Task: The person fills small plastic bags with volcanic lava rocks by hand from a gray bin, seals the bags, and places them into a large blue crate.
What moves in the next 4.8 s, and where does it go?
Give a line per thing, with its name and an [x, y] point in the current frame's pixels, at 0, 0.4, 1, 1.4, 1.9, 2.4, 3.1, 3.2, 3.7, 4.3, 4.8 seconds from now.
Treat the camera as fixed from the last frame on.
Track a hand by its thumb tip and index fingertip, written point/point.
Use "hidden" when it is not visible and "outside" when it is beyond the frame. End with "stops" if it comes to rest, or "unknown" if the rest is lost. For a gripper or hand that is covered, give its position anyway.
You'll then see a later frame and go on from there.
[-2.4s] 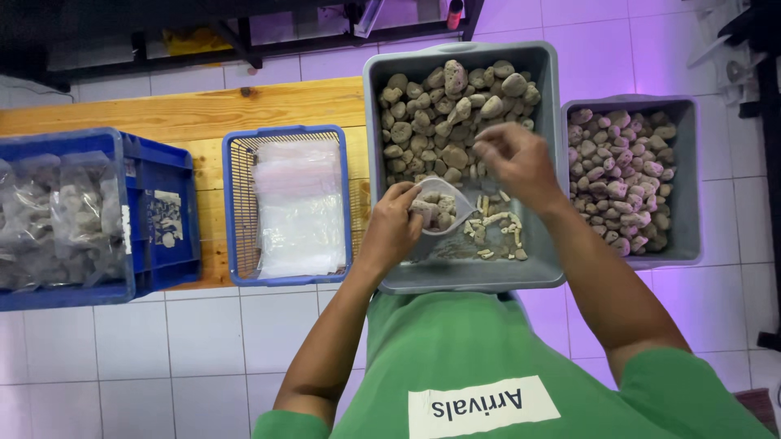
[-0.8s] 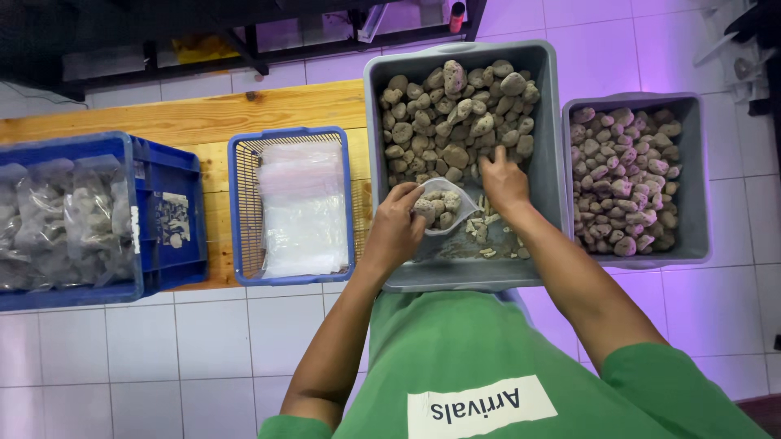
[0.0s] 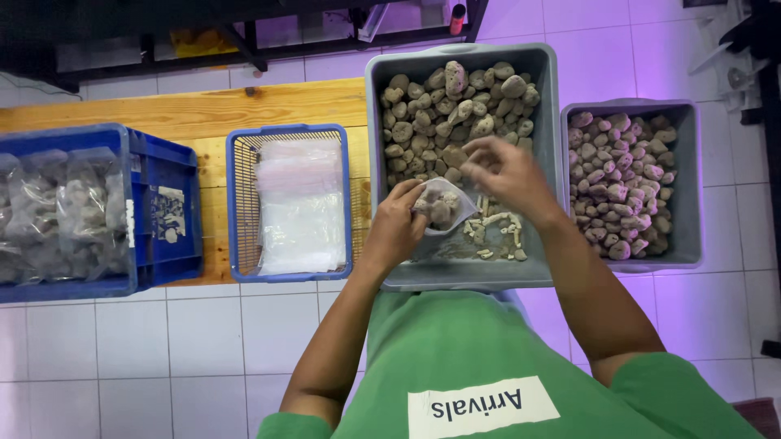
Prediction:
brown lava rock: hidden [475, 174] [457, 174] [444, 213] [444, 211] [442, 210] [444, 212] [443, 211] hidden hidden hidden
pale porous lava rock: hidden hidden hidden hidden [467, 114] [486, 131] [485, 146] [474, 162] [441, 225] [440, 228] hidden
small pale lava rock: hidden hidden hidden hidden hidden hidden hidden hidden [496, 170] [486, 158] hidden
left hand: [412, 215]/[426, 185] [412, 220]/[426, 191] [412, 218]/[426, 187] [411, 221]/[424, 190] [412, 216]/[425, 186] [414, 214]/[424, 186] [414, 218]/[425, 190] [414, 217]/[424, 189] [416, 219]/[424, 192] [414, 222]/[423, 193] [417, 226]/[424, 203]
right hand: [465, 170]/[467, 150] [471, 177]/[476, 160] [462, 171]/[463, 162] [470, 134]/[495, 99] [456, 126]/[459, 98] [473, 142]/[485, 129] [485, 155]/[490, 129] [475, 174]/[477, 149] [489, 190]/[493, 180] [491, 166]/[490, 148] [453, 228]/[449, 208]

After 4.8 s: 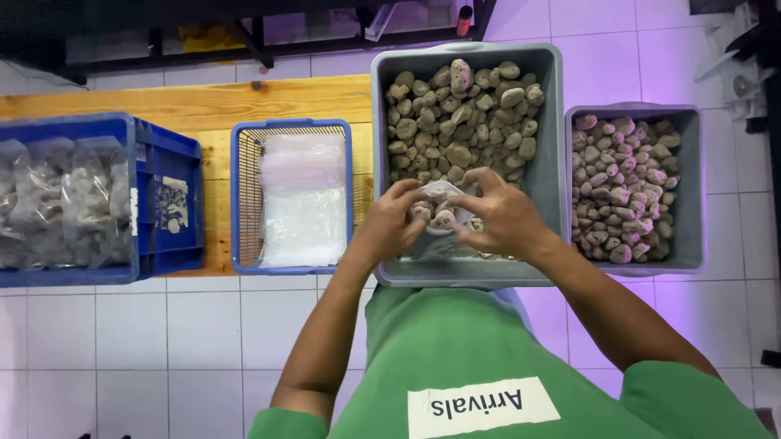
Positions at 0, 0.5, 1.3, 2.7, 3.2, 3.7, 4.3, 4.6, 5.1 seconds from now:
clear zip bag: [439, 210] [447, 208] [449, 181] [450, 186] [447, 179] [450, 183] [446, 189] stops
left hand: [419, 221]/[427, 199] [415, 215]/[410, 213] [459, 204]/[437, 165] [421, 167]/[421, 173] [454, 177]/[441, 169] [445, 165]/[437, 169] [414, 166]/[415, 174] [413, 169]/[413, 176] [432, 172]/[424, 171]
right hand: [455, 224]/[451, 203] [483, 194]/[484, 196] [447, 198]/[450, 172] [477, 165]/[476, 160] [446, 171]/[452, 170] [468, 159]/[467, 160] [493, 171]/[492, 168] [486, 175]/[489, 175] [479, 181]/[479, 177]

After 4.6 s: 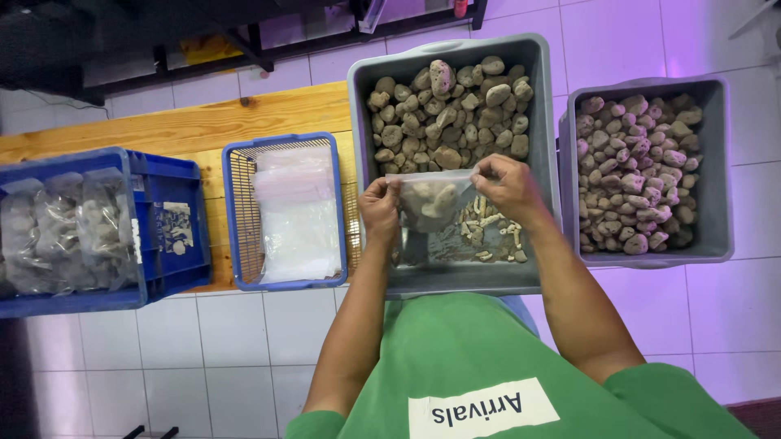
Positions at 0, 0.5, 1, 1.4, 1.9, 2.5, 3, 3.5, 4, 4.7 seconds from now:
clear zip bag: [430, 200] [431, 203] [430, 204] [431, 204] [429, 205] [426, 207] [410, 207] [322, 216] [272, 227] [203, 238]
left hand: [396, 177]/[397, 184] [412, 182]/[405, 181] [406, 179]/[402, 182] [407, 178]/[405, 182] [408, 180]/[406, 182] [410, 183]/[409, 186] [430, 213]/[408, 178] [323, 227]/[317, 205] [263, 234]/[265, 210] [196, 258]/[195, 219]
right hand: [471, 181]/[474, 180] [462, 187]/[462, 183] [463, 187]/[465, 183] [459, 189]/[461, 184] [449, 188]/[452, 183] [427, 192]/[431, 189] [415, 195]/[425, 198] [324, 160]/[338, 121] [272, 264]/[292, 206] [214, 261]/[231, 229]

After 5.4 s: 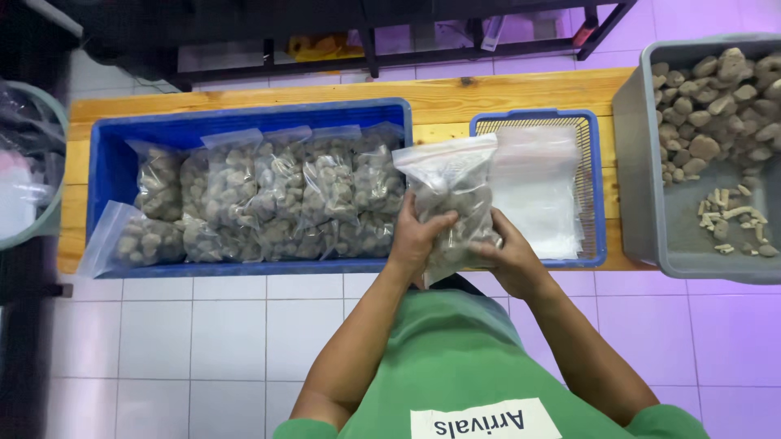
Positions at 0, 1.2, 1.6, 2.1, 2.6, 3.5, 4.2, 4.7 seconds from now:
clear zip bag: [449, 207] [262, 210] [203, 197] [151, 175] [155, 180] [168, 179] [177, 182] [177, 182]
left hand: [459, 219]/[435, 184] [255, 237]/[251, 193] [199, 216]/[191, 181] [154, 175]/[156, 155] [155, 171]/[153, 161] [179, 183]/[161, 156] [211, 229]/[210, 195] [225, 228]/[230, 198]
right hand: [468, 247]/[472, 206] [263, 237]/[273, 214] [193, 252]/[215, 206] [108, 213]/[159, 177] [134, 224]/[157, 178] [195, 221]/[189, 206] [222, 238]/[220, 202] [236, 233]/[228, 198]

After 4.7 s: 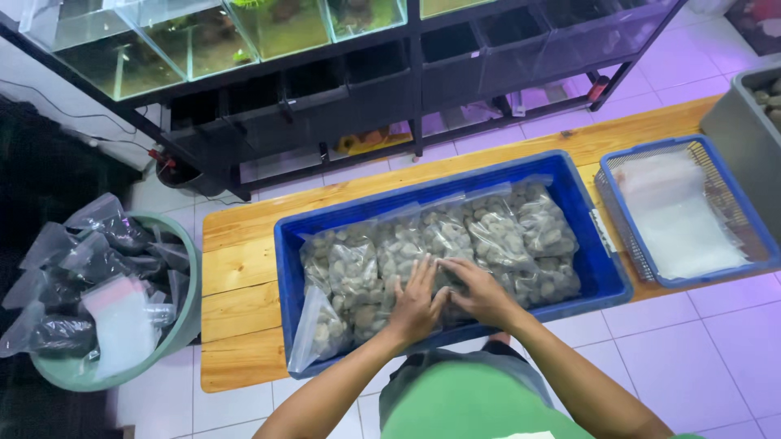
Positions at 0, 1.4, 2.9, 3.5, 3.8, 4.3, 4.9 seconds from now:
clear zip bag: hidden hidden [753, 229] outside outside outside outside
left hand: [448, 290]/[438, 261] [698, 253]/[691, 232] [770, 240]/[753, 226] outside outside outside outside
right hand: [450, 295]/[439, 262] [706, 248]/[696, 226] [770, 220]/[756, 221] outside outside outside outside

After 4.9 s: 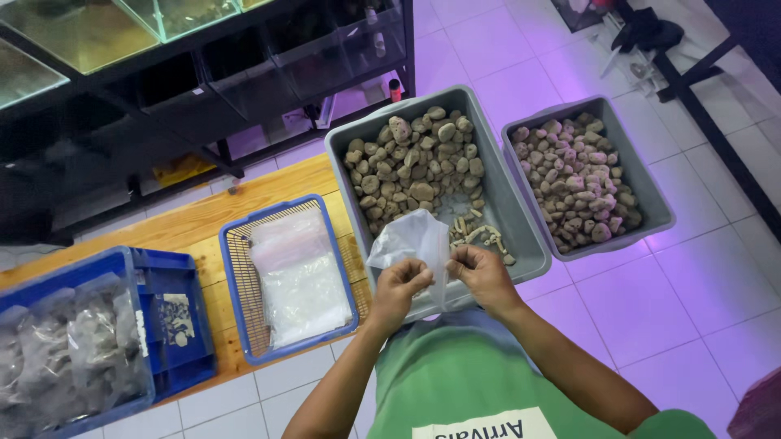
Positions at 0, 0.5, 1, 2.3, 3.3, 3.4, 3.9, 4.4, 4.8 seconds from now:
clear zip bag: [411, 250] [429, 241] [443, 247] [404, 247] stops
tan lava rock: hidden hidden hidden hidden [408, 243] [404, 254] [407, 259] [408, 255] hidden
small gray lava rock: hidden hidden hidden hidden hidden hidden [434, 206] [438, 201] [400, 254]
left hand: [431, 272]/[429, 275] [453, 258]/[442, 264] [418, 260]/[416, 267] [428, 262]/[378, 224] [435, 255]/[383, 223] [428, 255]/[381, 225] [432, 262]/[380, 231] stops
right hand: [445, 260]/[449, 262] [446, 252]/[442, 236] [480, 229]/[468, 233] [424, 180]/[419, 176] [410, 236]/[404, 220] [417, 193]/[414, 190] [447, 236]/[436, 218] [431, 208]/[423, 193] [400, 231]/[394, 208]

